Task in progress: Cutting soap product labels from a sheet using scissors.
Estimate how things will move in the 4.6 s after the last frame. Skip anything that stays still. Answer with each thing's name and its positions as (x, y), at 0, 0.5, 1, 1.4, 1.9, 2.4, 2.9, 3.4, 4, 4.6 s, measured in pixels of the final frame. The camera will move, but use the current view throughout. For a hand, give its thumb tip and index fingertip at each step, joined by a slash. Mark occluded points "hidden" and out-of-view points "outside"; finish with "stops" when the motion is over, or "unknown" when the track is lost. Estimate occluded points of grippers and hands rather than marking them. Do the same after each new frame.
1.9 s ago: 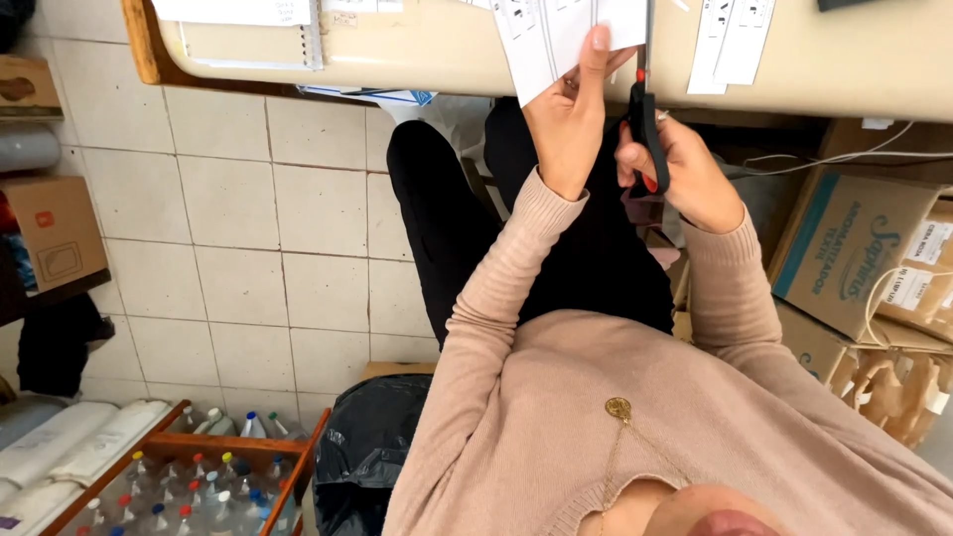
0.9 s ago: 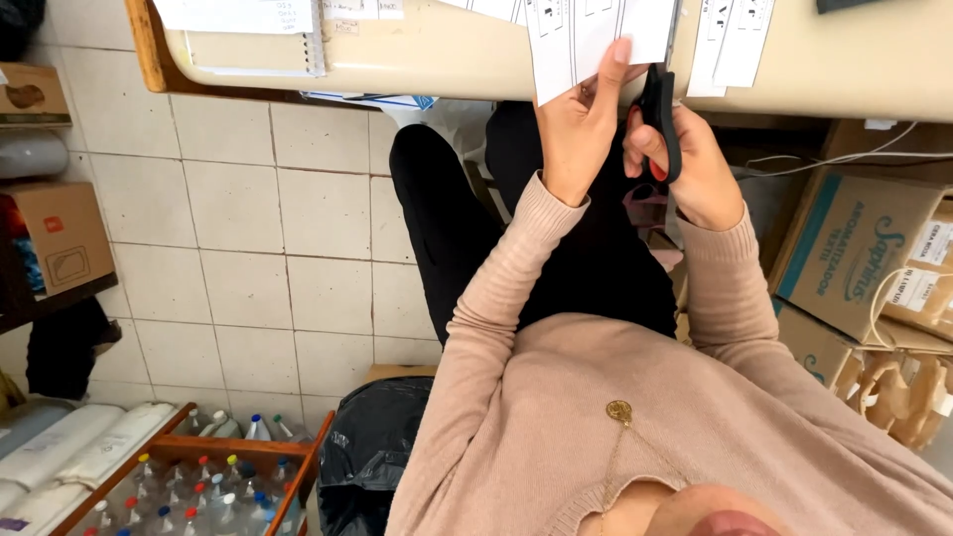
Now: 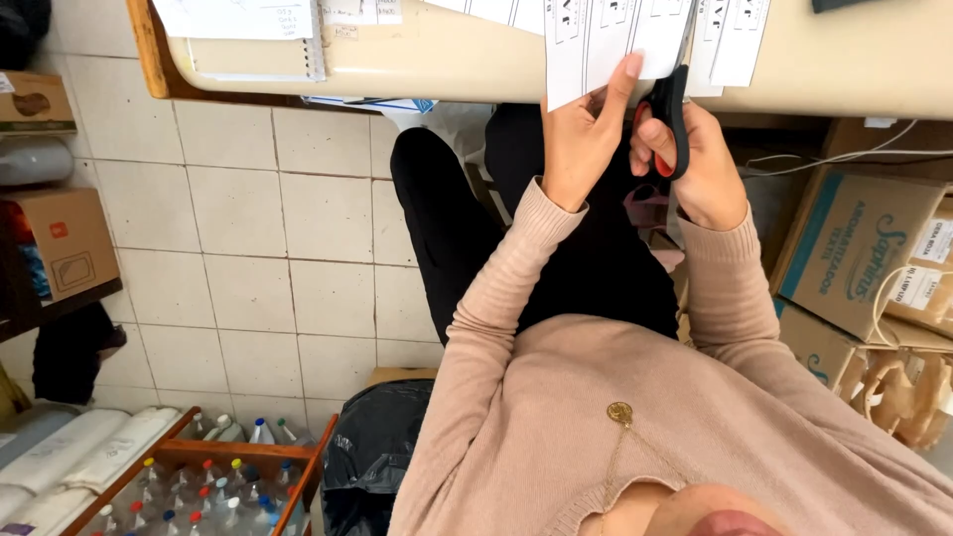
black and red scissors: (673, 85) (669, 82) (664, 95) (665, 94) (693, 67) (694, 70) (691, 64) (698, 39) (638, 166) (622, 152)
white sheet of soap labels: (610, 33) (595, 28) (595, 20) (592, 14) (614, 22) (615, 25) (606, 27) (581, 24) (569, 42) (573, 50)
left hand: (633, 66)/(635, 64) (615, 52)/(609, 39) (613, 54)/(600, 38) (614, 57)/(599, 43) (635, 77)/(617, 54) (639, 80)/(620, 59) (631, 81)/(615, 63) (612, 84)/(589, 53) (577, 79)/(579, 59) (583, 79)/(590, 77)
right hand: (646, 122)/(641, 129) (644, 129)/(640, 129) (641, 140)/(632, 135) (642, 142)/(632, 130) (666, 107)/(643, 105) (664, 108)/(650, 119) (658, 103)/(645, 120) (654, 88)/(653, 77) (621, 219)/(625, 198) (609, 204)/(614, 192)

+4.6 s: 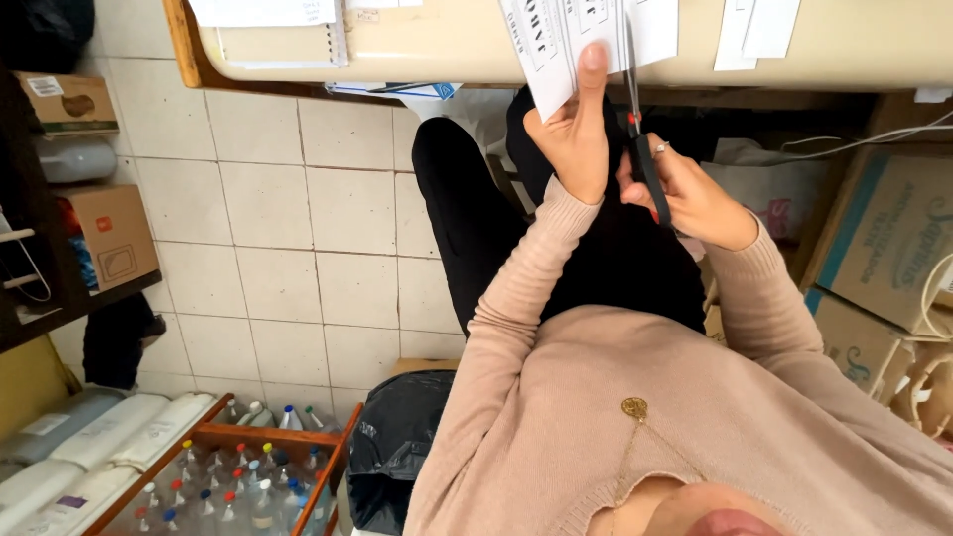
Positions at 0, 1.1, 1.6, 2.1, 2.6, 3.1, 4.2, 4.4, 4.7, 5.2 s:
black and red scissors: (637, 137) (639, 130) (639, 127) (643, 119) (646, 113) (651, 105) (671, 94) (671, 97) (671, 99) (687, 94)
white sheet of soap labels: (584, 33) (582, 34) (579, 34) (585, 36) (592, 34) (600, 35) (631, 28) (626, 31) (623, 35) (641, 41)
left hand: (594, 62)/(602, 60) (596, 59)/(608, 53) (599, 59)/(608, 55) (606, 61)/(610, 53) (613, 59)/(619, 57) (620, 60)/(630, 68) (622, 51)/(633, 62) (620, 55)/(633, 64) (614, 61)/(626, 62) (635, 65)/(642, 85)
right hand: (623, 191)/(629, 178) (624, 180)/(625, 168) (622, 175)/(625, 166) (625, 168)/(626, 157) (622, 162)/(630, 157) (625, 153)/(631, 150) (641, 140)/(642, 135) (643, 147)/(639, 135) (641, 149)/(638, 120) (658, 139)/(647, 98)

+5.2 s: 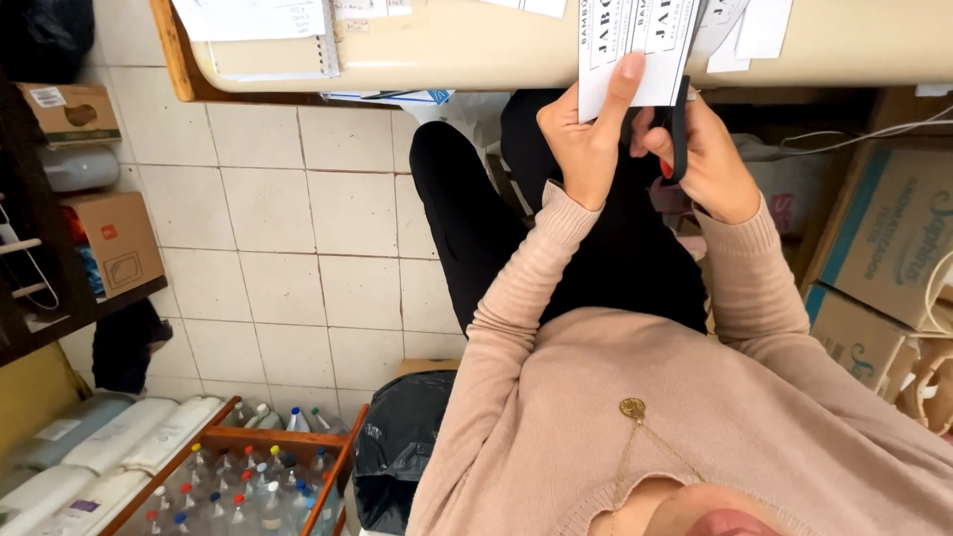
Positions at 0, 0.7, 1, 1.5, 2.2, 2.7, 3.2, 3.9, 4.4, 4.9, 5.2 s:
black and red scissors: (682, 92) (687, 93) (687, 93) (696, 90) (710, 72) (708, 76) (716, 71) (752, 48) (667, 149) (661, 147) (662, 143)
white sheet of soap labels: (634, 40) (637, 43) (640, 43) (650, 45) (657, 48) (649, 49) (662, 52) (617, 41) (612, 41) stops
left hand: (628, 64)/(636, 84) (630, 66)/(639, 78) (632, 70)/(640, 83) (641, 70)/(644, 71) (645, 72)/(650, 78) (635, 77)/(645, 91) (648, 80)/(655, 95) (617, 66)/(624, 59) (611, 60)/(620, 58) stops
right hand: (653, 139)/(642, 96) (653, 137)/(647, 117) (651, 134)/(648, 128) (662, 125)/(652, 103) (677, 101)/(666, 103) (677, 109)/(664, 94) (683, 103)/(667, 77) (740, 75)/(717, 97) (645, 200)/(646, 182) (646, 196)/(643, 179) (646, 191)/(643, 173)

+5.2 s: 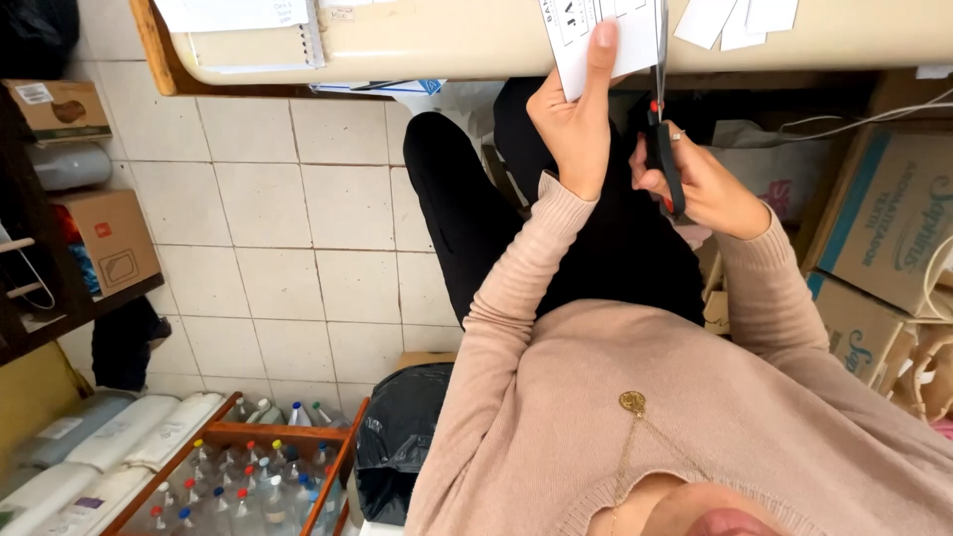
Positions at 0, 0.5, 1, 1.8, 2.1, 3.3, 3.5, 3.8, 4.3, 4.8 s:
black and red scissors: (658, 128) (658, 128) (659, 128) (658, 129) (657, 128) (662, 114) (663, 113) (666, 105) (681, 110) (673, 136)
white sheet of soap labels: (602, 27) (600, 27) (599, 27) (599, 29) (600, 31) (618, 36) (619, 36) (624, 36) (630, 33) (620, 57)
left hand: (602, 42)/(616, 42) (595, 43)/(612, 38) (598, 45)/(612, 40) (597, 46)/(613, 40) (595, 45)/(612, 40) (614, 47)/(621, 44) (616, 47)/(624, 45) (619, 50)/(627, 45) (641, 41)/(604, 1) (602, 46)/(594, 40)
right hand: (643, 178)/(639, 160) (644, 182)/(641, 162) (644, 183)/(641, 163) (640, 176)/(643, 163) (637, 176)/(644, 167) (637, 159)/(642, 156) (639, 160)/(640, 156) (641, 148)/(641, 147) (647, 157)/(657, 153) (651, 181)/(655, 170)

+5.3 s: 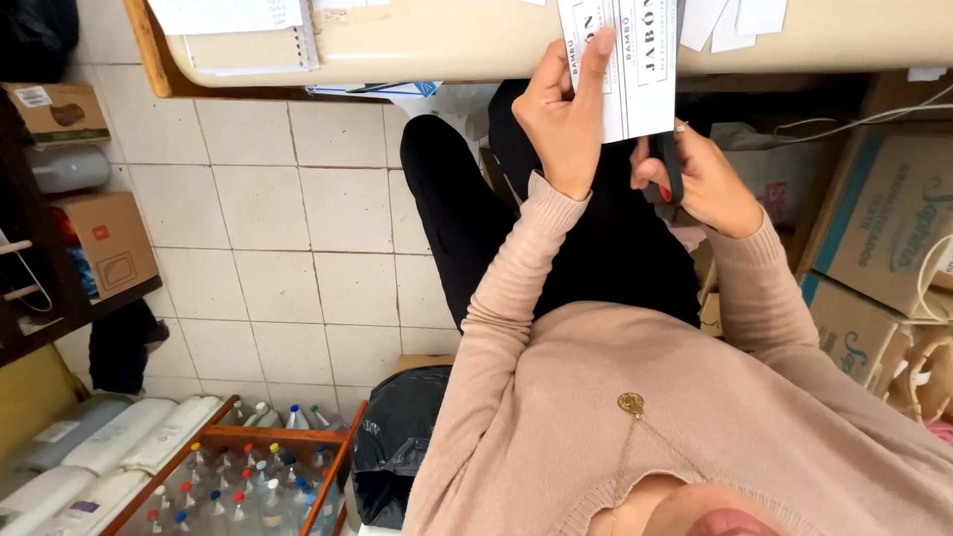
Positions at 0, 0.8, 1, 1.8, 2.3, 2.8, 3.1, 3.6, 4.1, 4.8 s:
black and red scissors: (672, 137) (679, 117) (677, 117) (680, 113) (683, 104) (684, 95) (684, 95) (686, 91) (689, 92) (689, 82)
white sheet of soap labels: (622, 57) (632, 60) stops
left hand: (602, 40)/(603, 39) (613, 47)/(609, 43) stops
right hand: (637, 167)/(639, 152) (651, 159)/(639, 125) (649, 159)/(640, 125) (648, 154)/(645, 138) (644, 138)/(642, 120) (647, 132)/(645, 102) (648, 139)/(646, 93) (649, 128)/(649, 75) (652, 124)/(662, 68) (656, 115)/(650, 87)

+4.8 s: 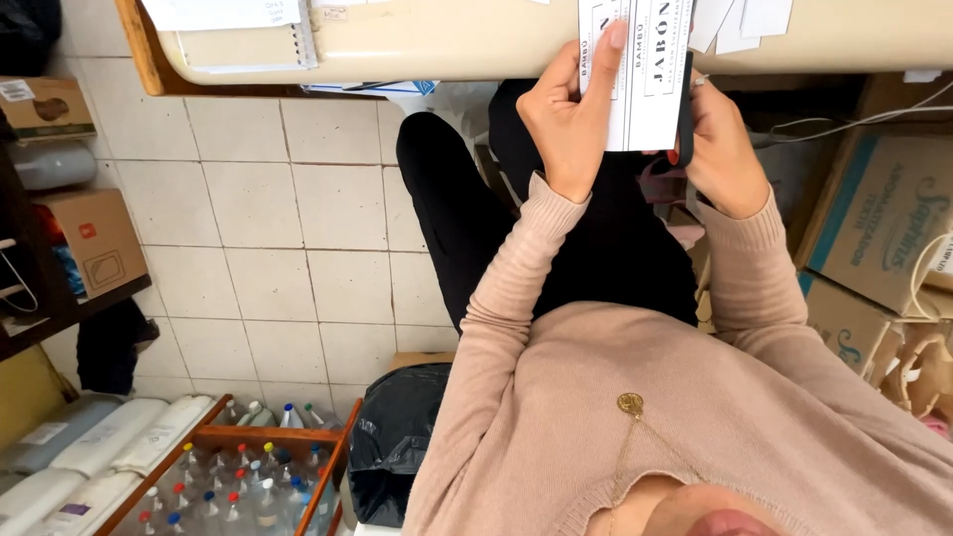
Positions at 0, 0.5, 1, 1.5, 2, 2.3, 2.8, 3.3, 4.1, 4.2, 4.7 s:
black and red scissors: (688, 80) (709, 85) (673, 188) (646, 180) (645, 178) (644, 178) (645, 178) (645, 177) (645, 176) (645, 175) (643, 165)
white sheet of soap labels: (636, 63) (617, 61) (622, 76) (628, 89) (623, 88) (622, 88) (622, 88) (621, 89) (612, 92) stops
left hand: (615, 40)/(615, 40) (593, 43)/(595, 35) (572, 57)/(573, 50) (579, 66)/(578, 50) (579, 63)/(577, 55) (577, 65)/(575, 57) (579, 66)/(573, 48) (579, 69)/(573, 50) (577, 68)/(575, 52) (580, 66)/(581, 61) (590, 66)/(588, 63)
right hand: (655, 114)/(649, 86) (681, 160)/(663, 117) (661, 249)/(655, 217) (637, 238)/(638, 214) (637, 235)/(636, 209) (637, 235)/(637, 210) (638, 237)/(634, 208) (632, 229)/(643, 215) (631, 224)/(640, 214) (628, 223)/(637, 213) (622, 214)/(633, 205)

